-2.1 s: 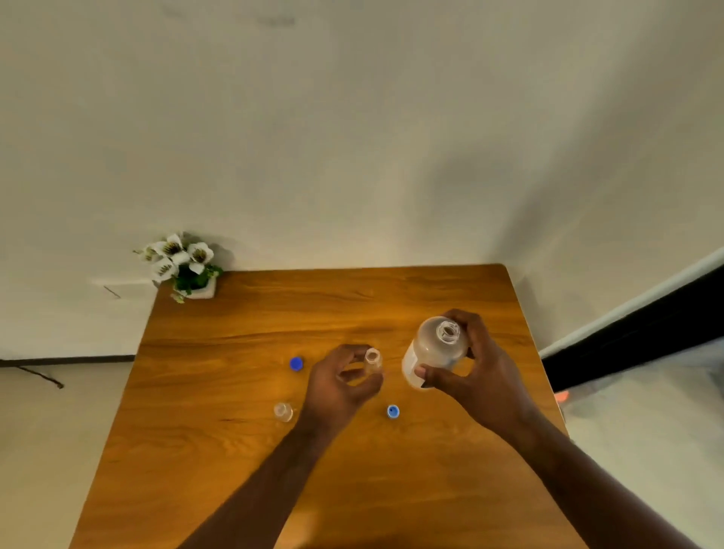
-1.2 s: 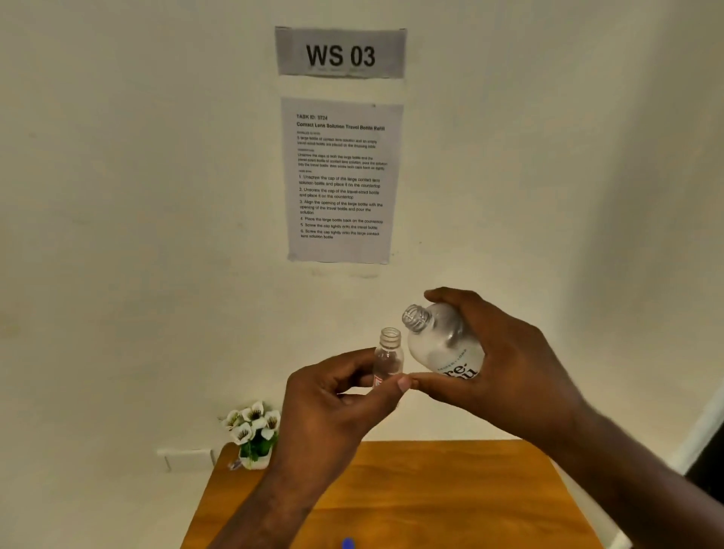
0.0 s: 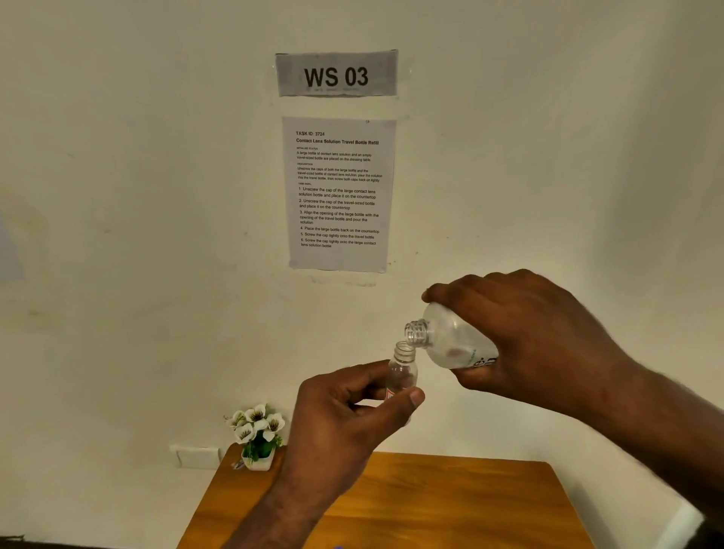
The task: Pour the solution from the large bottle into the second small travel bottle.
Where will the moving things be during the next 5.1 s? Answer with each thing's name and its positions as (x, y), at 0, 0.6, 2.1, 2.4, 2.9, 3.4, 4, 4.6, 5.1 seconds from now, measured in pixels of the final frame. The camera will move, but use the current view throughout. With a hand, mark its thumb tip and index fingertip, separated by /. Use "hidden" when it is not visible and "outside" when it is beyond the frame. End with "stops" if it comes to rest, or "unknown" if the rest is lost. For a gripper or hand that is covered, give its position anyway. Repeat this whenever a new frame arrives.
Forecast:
large clear solution bottle: (458, 338) (448, 339) (443, 341) (441, 342) (439, 343) (439, 344) (436, 344) (433, 344) (437, 349)
small clear travel bottle: (402, 370) (395, 376) (389, 382) (388, 383) (385, 384) stops
left hand: (413, 392)/(410, 370) (404, 397)/(402, 372) (399, 406)/(394, 379) (396, 408)/(394, 382) (395, 407)/(392, 379) (392, 409)/(388, 379) (390, 409)/(387, 378) (390, 405)/(387, 379) (394, 409)/(392, 386)
right hand: (455, 378)/(432, 300) (457, 373)/(425, 298) (452, 365)/(416, 298) (449, 362)/(412, 298) (447, 365)/(409, 297) (448, 363)/(409, 298) (446, 367)/(406, 298) (444, 366)/(406, 299) (446, 373)/(409, 306)

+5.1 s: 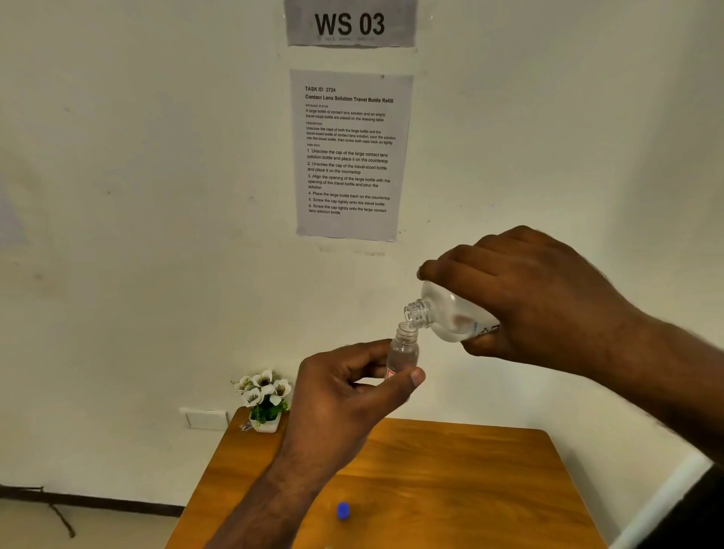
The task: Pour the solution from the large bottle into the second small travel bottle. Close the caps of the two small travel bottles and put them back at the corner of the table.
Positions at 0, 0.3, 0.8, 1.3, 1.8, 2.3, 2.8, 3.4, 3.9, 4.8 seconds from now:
large clear solution bottle: (457, 314) (462, 313) (465, 318) (468, 387) (483, 508) (475, 530) (432, 487) (380, 461) stops
small clear travel bottle: (403, 352) (407, 351) (410, 353) (413, 400) (396, 535) outside outside stops
left hand: (413, 372)/(410, 349) (415, 369)/(412, 345) (418, 373)/(415, 349) (420, 419)/(418, 393) outside/(401, 528) outside outside/(388, 504) (335, 529)/(318, 492) (322, 541)/(312, 496) outside/(331, 535)
right hand: (464, 338)/(429, 270) (468, 336)/(434, 268) (469, 345)/(439, 274) (439, 423)/(447, 347) (470, 529)/(479, 469) outside/(473, 502) (420, 511)/(433, 464) (370, 477)/(385, 441) (374, 479)/(405, 436) outside

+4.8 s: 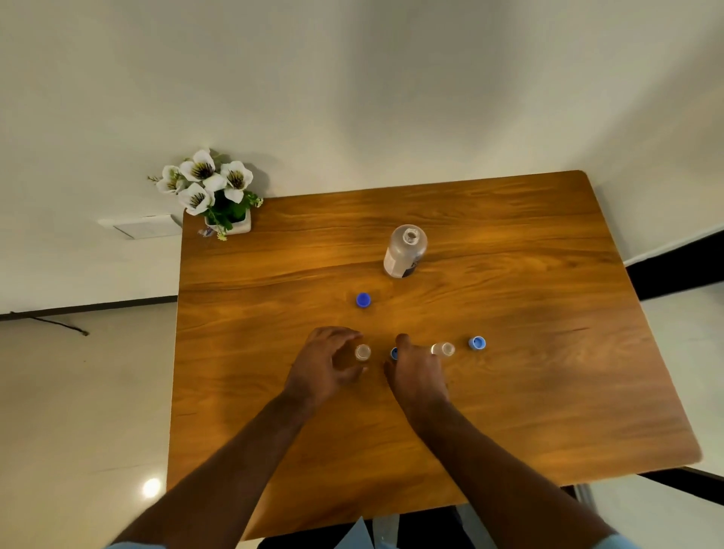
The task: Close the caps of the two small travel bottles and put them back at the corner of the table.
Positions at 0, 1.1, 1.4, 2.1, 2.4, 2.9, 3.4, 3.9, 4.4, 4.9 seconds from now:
small clear travel bottle: (362, 353) (500, 134) hidden hidden hidden hidden hidden hidden outside (598, 180)
light blue cap: (394, 353) (708, 35) hidden hidden hidden hidden hidden hidden outside (632, 146)
left hand: (366, 366)/(359, 329) (513, 183)/(508, 125) unknown
right hand: (389, 354)/(397, 344) (661, 105)/outside unknown

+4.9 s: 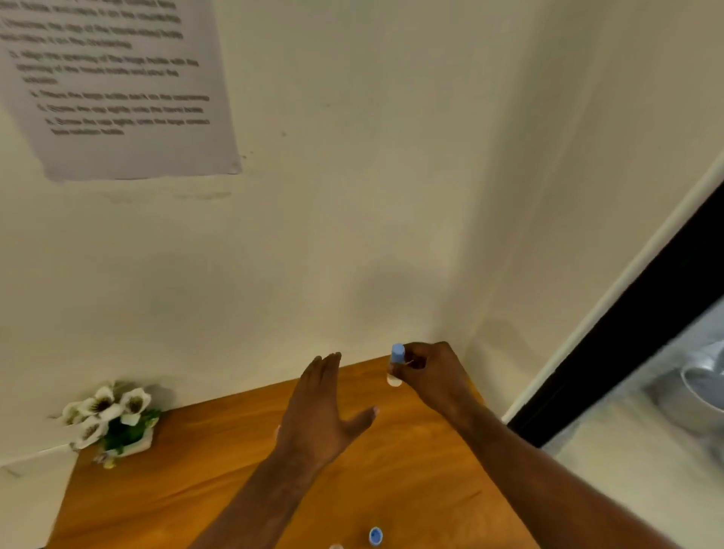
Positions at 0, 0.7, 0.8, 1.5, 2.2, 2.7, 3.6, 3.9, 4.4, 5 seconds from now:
small clear travel bottle: (336, 547) (336, 547) (336, 547) (336, 547) outside (320, 535) (285, 270) (316, 207) (263, 168) (235, 157)
light blue cap: (376, 535) (376, 535) (376, 535) (376, 535) (376, 536) (369, 504) (274, 183) (309, 109) (246, 46) outside
left hand: (378, 405)/(333, 347) (391, 383)/(351, 352) (390, 384)/(352, 352) (393, 419)/(365, 383) outside/(337, 534) (334, 545)/(326, 517) (306, 277)/(295, 250) (338, 195)/(322, 165) (285, 152)/(274, 116) (256, 133)/(247, 118)
right hand: (389, 364)/(395, 361) (398, 358)/(400, 349) (398, 360)/(399, 351) (408, 405)/(415, 382) (375, 544)/(370, 518) (368, 521)/(361, 493) (284, 191)/(242, 152) (331, 95)/(256, 73) outside outside

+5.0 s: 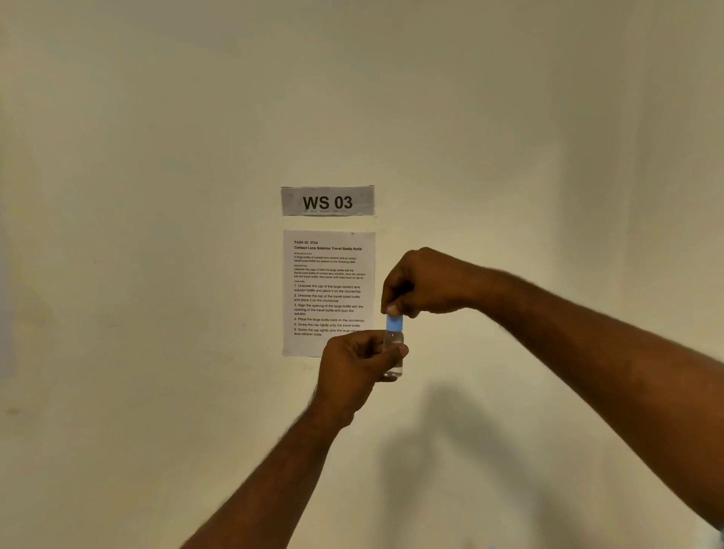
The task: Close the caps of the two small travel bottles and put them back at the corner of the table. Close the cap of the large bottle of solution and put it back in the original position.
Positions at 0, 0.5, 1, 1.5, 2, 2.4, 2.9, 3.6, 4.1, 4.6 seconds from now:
small clear travel bottle: (393, 354) (397, 359) (398, 375) (451, 470) (515, 544) outside outside stops
light blue cap: (394, 323) (397, 326) (394, 343) (452, 444) (515, 519) (519, 539) outside stops
left hand: (400, 348)/(396, 342) (405, 352)/(403, 344) (401, 374)/(399, 353) (436, 503)/(409, 456) outside/(450, 510) outside/(459, 527) outside/(450, 537) outside/(418, 515) outside outside
right hand: (388, 315)/(384, 311) (393, 323)/(378, 323) (382, 357)/(393, 349) (436, 454)/(450, 444) (505, 529)/(510, 520) outside outside outside/(473, 533) outside outside

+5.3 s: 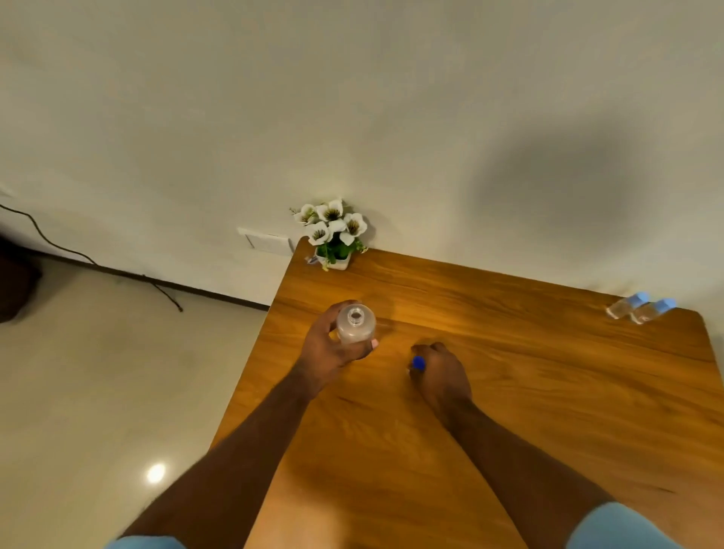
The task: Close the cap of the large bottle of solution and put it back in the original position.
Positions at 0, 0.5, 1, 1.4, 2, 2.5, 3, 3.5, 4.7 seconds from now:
large clear solution bottle: (355, 326) (358, 319) (486, 234) (696, 151) outside outside hidden hidden (458, 238)
dark blue cap: (419, 363) (420, 324) (583, 106) outside hidden hidden hidden hidden (489, 144)
left hand: (374, 345)/(360, 310) (380, 336)/(365, 294) (552, 243)/(528, 173) outside outside outside unknown
right hand: (414, 366)/(416, 345) (415, 326)/(419, 309) (585, 123)/(608, 92) unknown

